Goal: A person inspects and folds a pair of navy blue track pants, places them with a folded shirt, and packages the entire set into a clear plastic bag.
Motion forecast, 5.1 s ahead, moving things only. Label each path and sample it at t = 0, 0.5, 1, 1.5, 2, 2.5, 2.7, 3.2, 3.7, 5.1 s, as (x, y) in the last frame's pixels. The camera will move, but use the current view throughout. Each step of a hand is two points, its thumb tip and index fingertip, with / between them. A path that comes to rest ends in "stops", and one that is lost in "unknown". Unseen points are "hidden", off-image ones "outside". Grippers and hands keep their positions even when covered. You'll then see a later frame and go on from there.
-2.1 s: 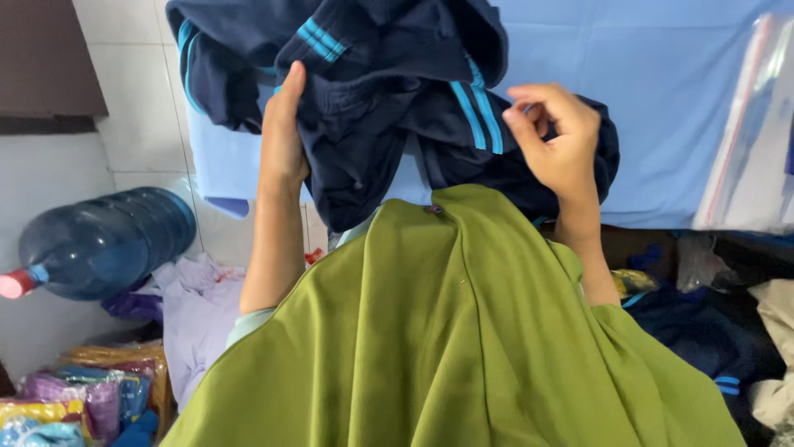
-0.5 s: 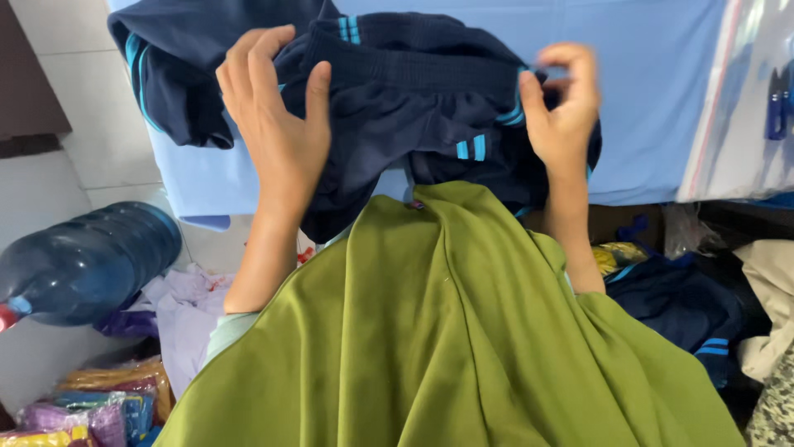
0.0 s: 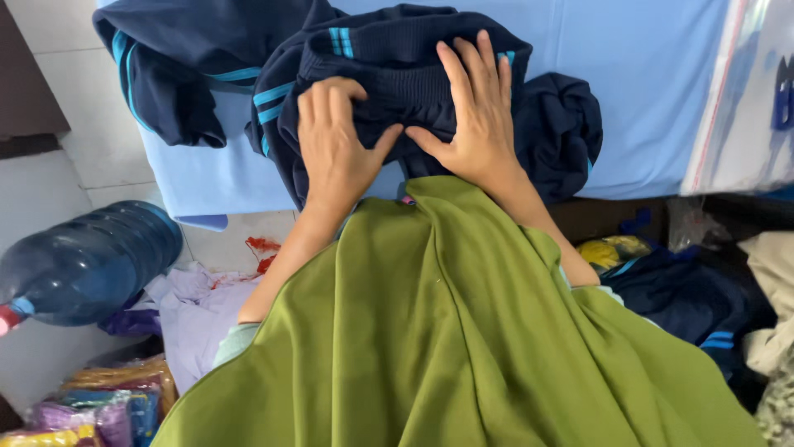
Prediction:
navy track pants with light blue stripes: (403, 93) (409, 96) (402, 103) (395, 91) (386, 101) (407, 97) (404, 92) (384, 98) (396, 103) (386, 109)
dark blue thread snips: (783, 97) outside (709, 75) (392, 82) (413, 64) (429, 63) (432, 66) (396, 84) (418, 72) (391, 100)
left hand: (400, 130)/(362, 102) (397, 128)/(350, 75) (379, 96)/(364, 77) (382, 66)/(380, 82) (348, 77)/(355, 83) (384, 69)/(382, 80) (378, 62)/(373, 81) (359, 76)/(361, 91) (374, 84)/(368, 75) (362, 87)/(367, 95)
right hand: (408, 131)/(443, 54) outside (749, 58)/(743, 48) (420, 80)/(416, 76) (438, 70)/(430, 74) (451, 70)/(439, 72) (450, 71)/(437, 74) (404, 95)/(422, 91) (424, 82)/(444, 80) (403, 105)/(417, 104)

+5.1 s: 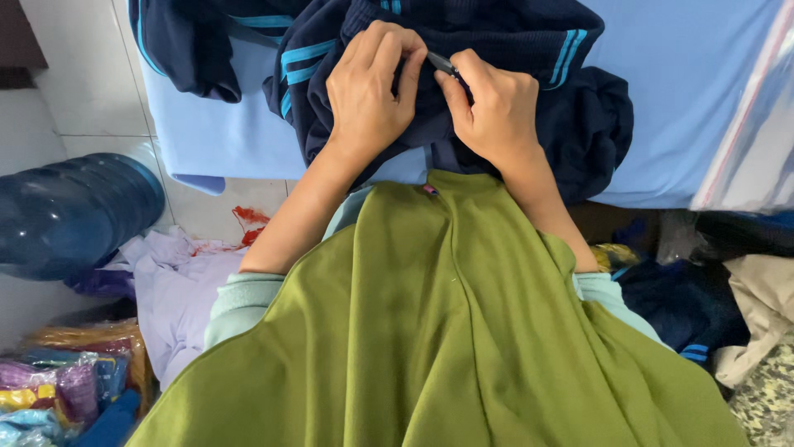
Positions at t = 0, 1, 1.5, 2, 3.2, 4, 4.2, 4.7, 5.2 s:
navy track pants with light blue stripes: (434, 81) (442, 82) (429, 93) (453, 91) (431, 94) (443, 92) (440, 92) (445, 87) (445, 85)
dark blue thread snips: (449, 70) (510, 166) (470, 162) (475, 154) (484, 103) (490, 104) (497, 107) (456, 127) (450, 119)
left hand: (413, 52)/(416, 62) (379, 56)/(391, 60) (341, 98)/(365, 86) (438, 90)/(433, 75) (402, 95)/(396, 78) (415, 96)/(417, 111) (413, 106)/(415, 114) (420, 108)/(418, 115) (421, 112)/(419, 119)
right hand: (444, 80)/(459, 82) (515, 108)/(509, 113) (479, 115)/(466, 133) (462, 120)/(462, 134) (446, 110)/(454, 120) (452, 109)/(455, 109) (462, 113)/(466, 84) (448, 137)/(456, 124) (444, 133)/(461, 131)

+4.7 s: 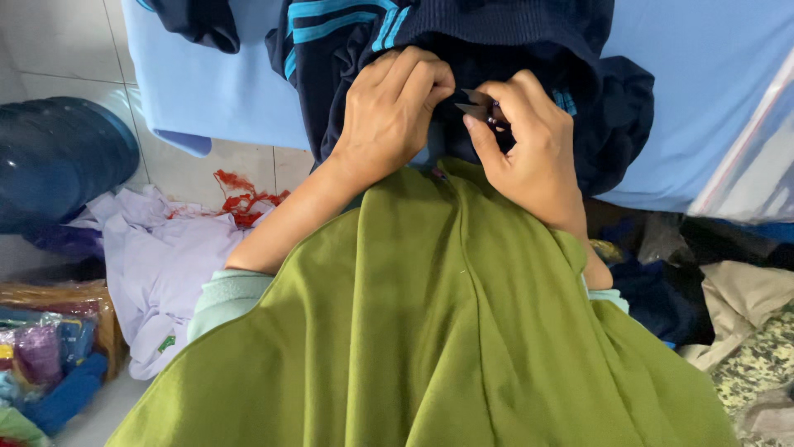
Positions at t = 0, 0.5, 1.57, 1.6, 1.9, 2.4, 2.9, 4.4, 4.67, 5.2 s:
navy track pants with light blue stripes: (471, 62) (472, 60) (463, 61) (460, 61) (450, 59) (441, 63) (446, 67) (474, 62) stops
dark blue thread snips: (481, 108) (472, 99) (491, 99) (499, 94) (528, 77) (545, 76) (549, 92) (541, 104) (538, 100) (552, 105)
left hand: (446, 83)/(442, 91) (448, 88)/(443, 96) (418, 89)/(422, 95) (406, 86)/(410, 96) (299, 108)/(310, 138) (347, 188)/(325, 192) (415, 127)/(415, 108) (481, 95)/(480, 104) (457, 82)/(457, 94) (447, 82)/(449, 104)
right hand: (471, 119)/(481, 105) (465, 113)/(482, 113) (480, 108)/(490, 108) (488, 105)/(496, 107) (526, 95)/(502, 87) (497, 85)/(503, 89) (503, 99)/(506, 100) (486, 104)/(492, 107) (481, 101)/(488, 107) (517, 111)/(513, 93)

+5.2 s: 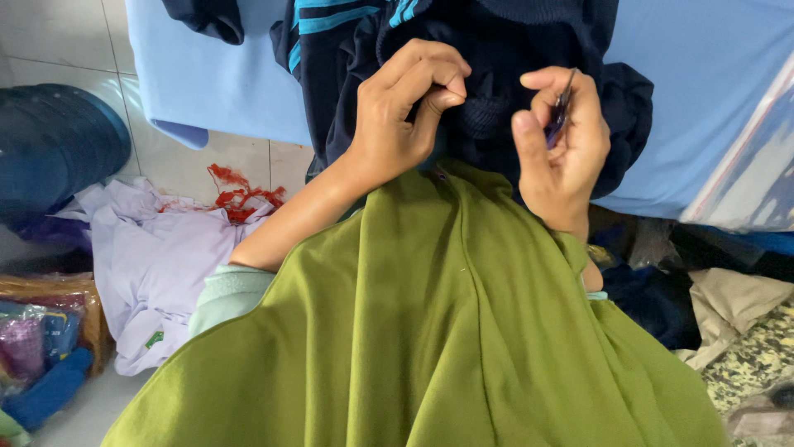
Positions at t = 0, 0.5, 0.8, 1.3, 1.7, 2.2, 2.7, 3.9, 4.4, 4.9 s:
navy track pants with light blue stripes: (484, 68) (492, 65) (496, 65) (457, 63) (456, 61) (468, 62) (451, 64) (454, 65) (467, 69) (478, 76)
dark blue thread snips: (560, 109) (492, 111) (490, 111) (678, 84) (540, 128) (546, 142) (536, 122) (577, 90) (610, 106) (665, 91)
left hand: (456, 83)/(457, 104) (466, 90)/(469, 111) (467, 90)/(472, 114) (196, 102)/(226, 103) (274, 81)/(242, 76) outside/(384, 4) outside outside (401, 40)/outside (395, 10)/outside
right hand: (526, 114)/(520, 96) (485, 124)/(507, 128) (483, 120)/(503, 130) (659, 104)/(639, 92) (484, 133)/(526, 104) (485, 144)/(523, 152) (477, 137)/(503, 91) (529, 80)/(510, 110) (565, 97)/(585, 111) (630, 92)/(617, 130)

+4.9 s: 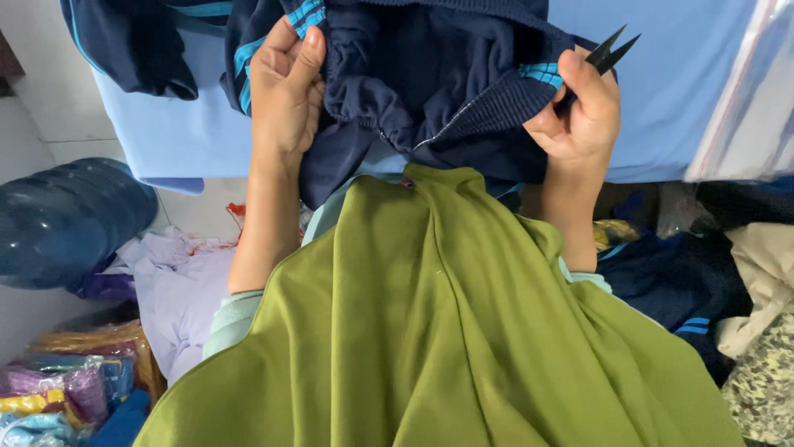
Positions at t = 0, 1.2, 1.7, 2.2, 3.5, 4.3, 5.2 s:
navy track pants with light blue stripes: (416, 81) outside outside outside (409, 22) (422, 22) (418, 60)
dark blue thread snips: (605, 56) hidden (587, 88) outside (467, 94) (473, 66) (499, 41)
left hand: (317, 40)/(325, 14) (358, 66)/outside outside outside (332, 48)/(358, 47) (397, 114)/(373, 99) (369, 140)/(390, 111)

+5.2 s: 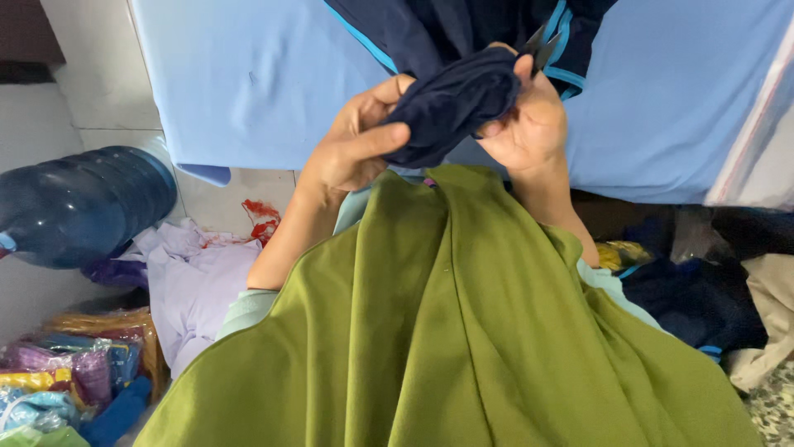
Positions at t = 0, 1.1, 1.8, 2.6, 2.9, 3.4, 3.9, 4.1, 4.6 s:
navy track pants with light blue stripes: (459, 68) (433, 65) (433, 59) (426, 50) (422, 44) (423, 52) (410, 59) (396, 60) (409, 64)
dark blue thread snips: (536, 56) (501, 67) (476, 87) (514, 74) (500, 114) (606, 96) (607, 173) (607, 196) (501, 86)
left hand: (408, 140)/(427, 115) (368, 137)/(361, 105) (363, 89)/(380, 70) (345, 84)/(383, 57) (382, 94)/(391, 51) (373, 87)/(380, 45) (349, 85)/(383, 66) (323, 80)/(372, 56) (350, 102)/(397, 93)
right hand: (523, 67)/(508, 95) (486, 81)/(500, 116) (460, 101)/(477, 111) (482, 76)/(482, 64) (433, 99)/(454, 87) (556, 107)/(558, 119) (549, 281)/(535, 263) (566, 193)/(583, 224) (449, 90)/(451, 106)

